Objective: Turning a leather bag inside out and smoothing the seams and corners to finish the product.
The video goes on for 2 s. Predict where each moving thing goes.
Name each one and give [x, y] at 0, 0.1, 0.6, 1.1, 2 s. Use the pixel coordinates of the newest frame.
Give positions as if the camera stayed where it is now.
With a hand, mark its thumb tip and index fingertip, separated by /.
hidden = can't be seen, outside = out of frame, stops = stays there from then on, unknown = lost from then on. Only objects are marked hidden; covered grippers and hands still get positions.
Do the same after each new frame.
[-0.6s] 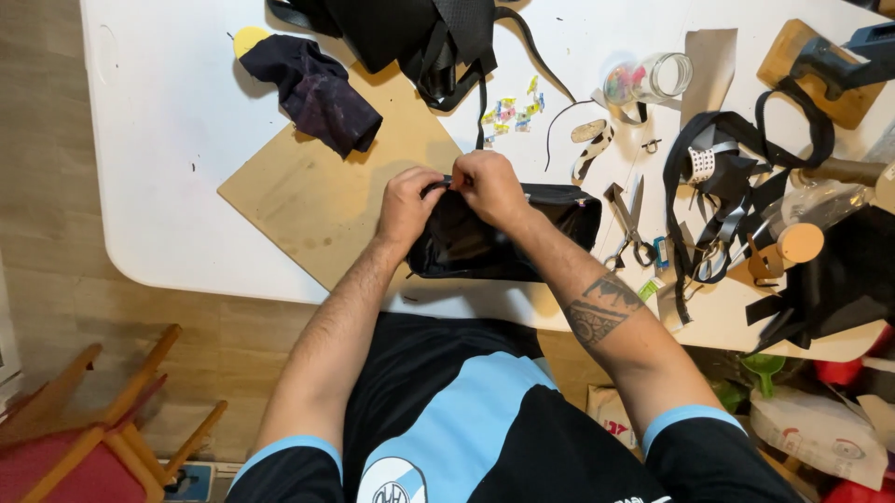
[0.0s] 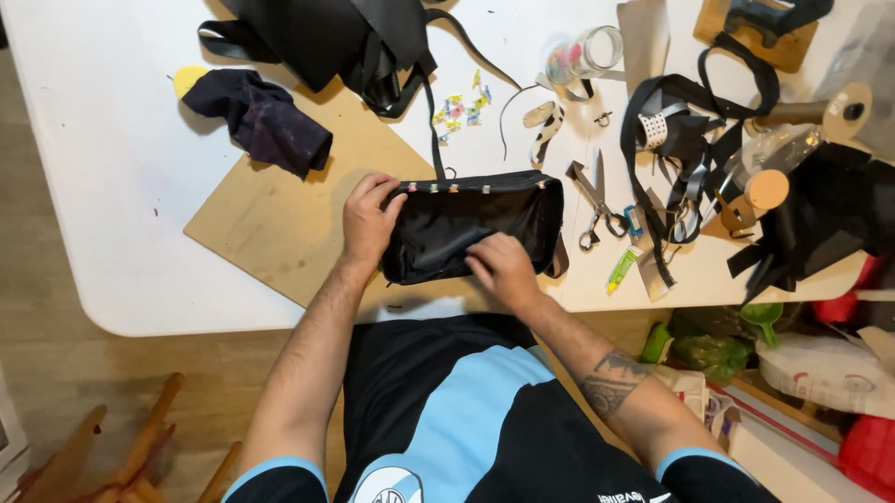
black leather bag with clipped rim: [473, 228] [478, 229] [489, 228] [501, 218] [483, 233]
left hand: [406, 192]/[399, 183] [423, 193]/[410, 174] [473, 148]/[474, 137] [509, 130]/[508, 133] [501, 194]/[506, 178]
right hand: [470, 256]/[470, 248] [522, 230]/[524, 222] [556, 186]/[552, 174] [588, 185]/[589, 170] [527, 184]/[542, 198]

